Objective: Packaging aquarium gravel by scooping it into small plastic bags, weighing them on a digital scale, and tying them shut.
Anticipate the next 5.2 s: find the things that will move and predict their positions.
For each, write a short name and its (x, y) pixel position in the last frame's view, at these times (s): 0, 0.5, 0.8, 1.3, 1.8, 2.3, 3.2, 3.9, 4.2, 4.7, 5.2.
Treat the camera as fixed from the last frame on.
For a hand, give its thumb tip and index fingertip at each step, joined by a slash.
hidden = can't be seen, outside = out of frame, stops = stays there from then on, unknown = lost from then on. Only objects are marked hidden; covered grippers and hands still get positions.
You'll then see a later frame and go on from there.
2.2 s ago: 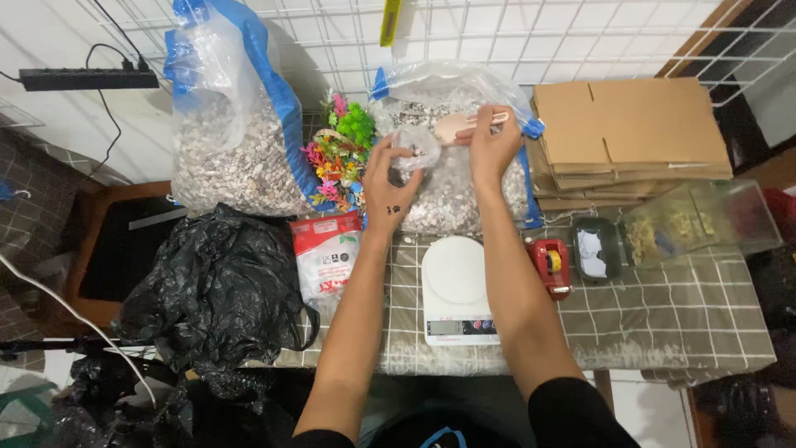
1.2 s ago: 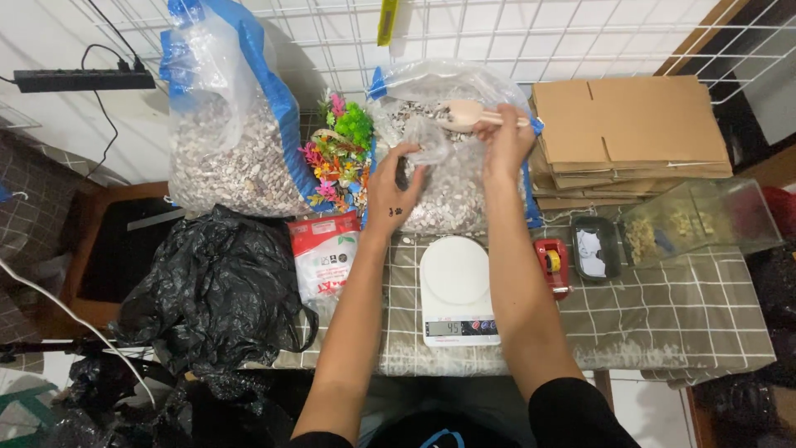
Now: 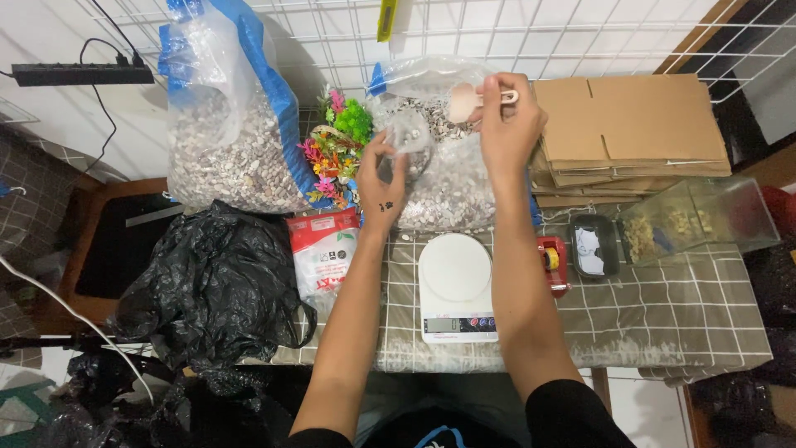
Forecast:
pale pink plastic scoop: (473, 102) (435, 115) (451, 119) (442, 119) (486, 98) (456, 110) (436, 116) (486, 116) (473, 118) (463, 115) (493, 98)
left hand: (403, 155)/(398, 155) (390, 157)/(380, 167) (379, 153)/(391, 155) (396, 165)/(405, 136) (402, 152)/(407, 145) (406, 155)/(407, 148) (405, 156)/(405, 148) (395, 171)/(393, 167) (395, 168)/(391, 166) (400, 162)/(404, 150) (402, 156)/(410, 146)
right hand: (490, 82)/(488, 83) (455, 101)/(453, 102) (474, 103)/(471, 106) (470, 115)/(465, 110) (527, 94)/(524, 91) (503, 81)/(490, 83) (459, 95)/(455, 91) (509, 91)/(505, 97) (501, 102)/(498, 105) (501, 110)/(498, 104) (546, 83)/(535, 87)

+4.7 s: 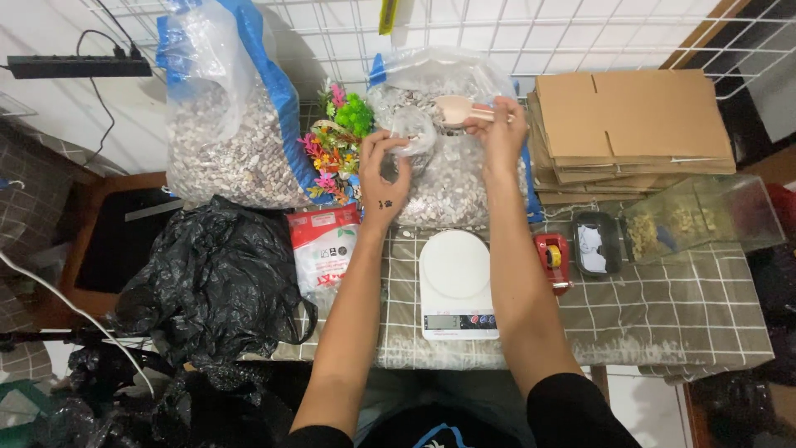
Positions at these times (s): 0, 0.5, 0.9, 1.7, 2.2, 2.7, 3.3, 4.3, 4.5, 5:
pale pink plastic scoop: (465, 111) (496, 93) (450, 108) (474, 140) (473, 134) stops
small clear plastic bag of gravel: (413, 137) (418, 136) (419, 139) (413, 138) (431, 155) (448, 188) (462, 242) (461, 246) (466, 234) (459, 209)
left hand: (402, 158)/(406, 146) (404, 152)/(412, 141) (405, 153)/(405, 140) (401, 153)/(403, 147) (415, 156)/(412, 149) (410, 170)/(417, 143) (413, 174)/(422, 168) (425, 257)/(421, 223) (461, 273)/(432, 225) (462, 242)/(438, 205)
right hand: (504, 105)/(501, 99) (551, 78)/(540, 82) (489, 80)/(480, 73) (478, 173)/(470, 167) (415, 179)/(453, 126) (457, 177)/(473, 178) (465, 226)/(493, 232) (524, 233)/(518, 213) (503, 247)/(505, 214) (474, 236)/(484, 198)

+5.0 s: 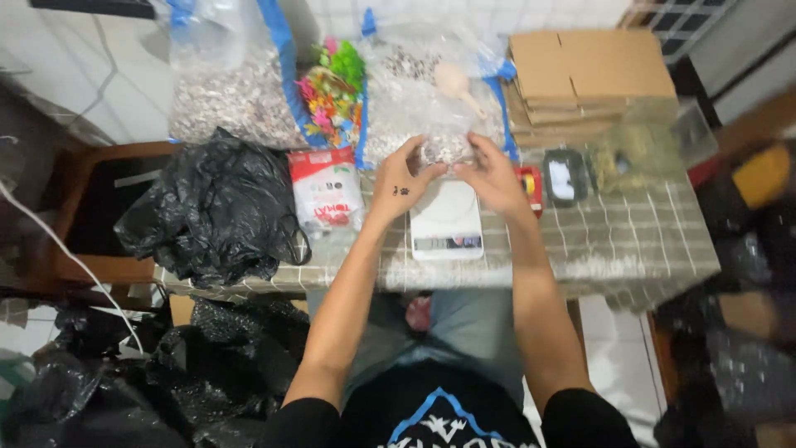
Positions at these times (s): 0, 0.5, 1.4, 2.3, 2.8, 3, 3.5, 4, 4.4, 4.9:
small clear plastic bag of gravel: (444, 141) (446, 78) (435, 73) (427, 66) (437, 72) (443, 91) (446, 151) stops
left hand: (447, 167)/(426, 140) (432, 77)/(424, 74) (424, 82)/(422, 80) (414, 82)/(415, 78) (427, 73)/(409, 50) (434, 85)/(423, 57) (436, 158)/(423, 127) (411, 161)/(414, 140) (408, 149)/(416, 125) (425, 139)/(428, 108)
right hand: (457, 170)/(466, 136) (435, 75)/(454, 51) (437, 62)/(438, 36) (439, 55)/(440, 35) (450, 66)/(459, 43) (458, 76)/(468, 53) (455, 134)/(451, 123) (474, 146)/(474, 130) (492, 117)/(486, 107) (480, 95)/(479, 90)

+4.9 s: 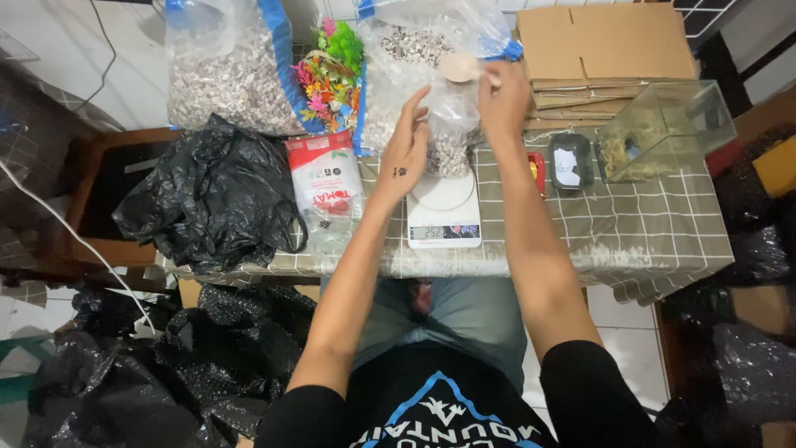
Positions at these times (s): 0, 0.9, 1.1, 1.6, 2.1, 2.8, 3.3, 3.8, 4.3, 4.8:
pale pink plastic scoop: (469, 70) (478, 103) (472, 103) (477, 114) (471, 123) (514, 89) (488, 30) (503, 85) (486, 116) (467, 123)
small clear plastic bag of gravel: (449, 141) (454, 147) (453, 145) (455, 150) (451, 154) (445, 151) (445, 151) (445, 151) (446, 158) (444, 160)
left hand: (423, 123)/(426, 89) (429, 132)/(435, 131) (436, 141)/(441, 94) (455, 149)/(443, 105) (453, 169)/(444, 116) (414, 104)/(419, 85) (402, 122)/(407, 112) (401, 122)/(406, 114) (446, 167)/(442, 125) (452, 166)/(441, 122)
right hand: (485, 74)/(485, 69) (502, 49)/(510, 73) (500, 54)/(500, 77) (491, 62)/(497, 79) (497, 74)/(493, 87) (563, 68)/(551, 79) (497, 35)/(496, 24) (541, 76)/(538, 68) (513, 78)/(513, 62) (484, 83)/(479, 73)

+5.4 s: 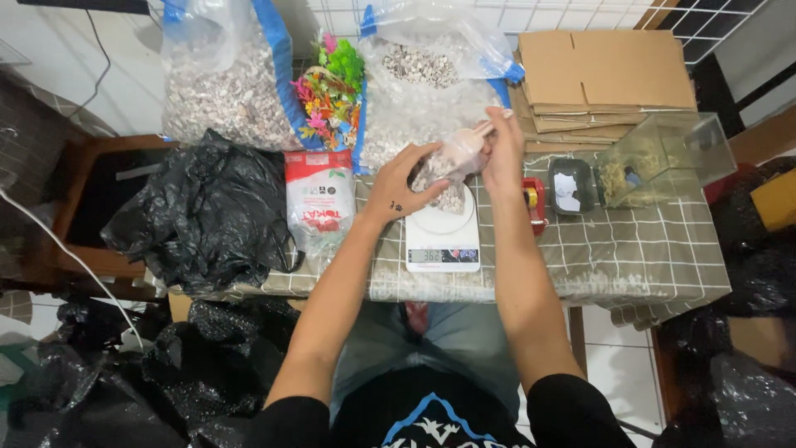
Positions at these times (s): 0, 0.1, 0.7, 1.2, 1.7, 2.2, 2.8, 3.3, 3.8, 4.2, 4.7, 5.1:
pale pink plastic scoop: (470, 141) (483, 133) (485, 66) (495, 105) (472, 133) (463, 147) (454, 142) (488, 120) (475, 51) (497, 104) (470, 140) (460, 148)
left hand: (448, 184)/(442, 145) (443, 177)/(441, 144) (415, 149)/(421, 138) (410, 146)/(418, 139) (427, 159)/(430, 146) (456, 200)/(436, 130) (455, 182)/(435, 122) (432, 159)/(433, 140) (413, 145)/(417, 131) (415, 147)/(418, 133) (433, 162)/(435, 140) (456, 203)/(442, 133)
right hand: (495, 111)/(491, 108) (511, 109)/(508, 109) (511, 66)/(511, 59) (544, 93)/(534, 90) (507, 93)/(495, 88) (482, 99)/(463, 101) (484, 103)/(478, 109) (533, 97)/(521, 101) (484, 54)/(481, 47) (543, 94)/(530, 94) (502, 95)/(489, 97) (482, 102)/(469, 104)

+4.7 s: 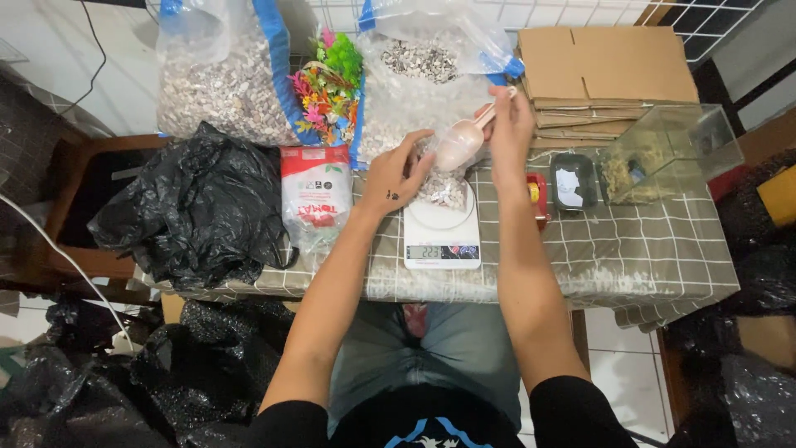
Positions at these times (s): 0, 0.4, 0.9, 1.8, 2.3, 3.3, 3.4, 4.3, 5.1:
pale pink plastic scoop: (469, 136) (458, 144) (454, 145) (480, 121) (496, 57) (466, 140) (465, 142) (460, 155) (483, 141)
left hand: (431, 157)/(433, 136) (455, 199)/(440, 128) (454, 195)/(436, 127) (417, 150)/(429, 150) (408, 145)/(422, 136) (449, 197)/(439, 136) (453, 201)/(442, 132) (451, 204)/(439, 136) (420, 187)/(444, 142)
right hand: (501, 90)/(488, 92) (481, 96)/(468, 99) (484, 103)/(473, 101) (523, 96)/(512, 96) (509, 66)/(505, 54) (500, 92)/(480, 90) (496, 90)/(476, 90) (485, 102)/(475, 110) (528, 103)/(509, 110)

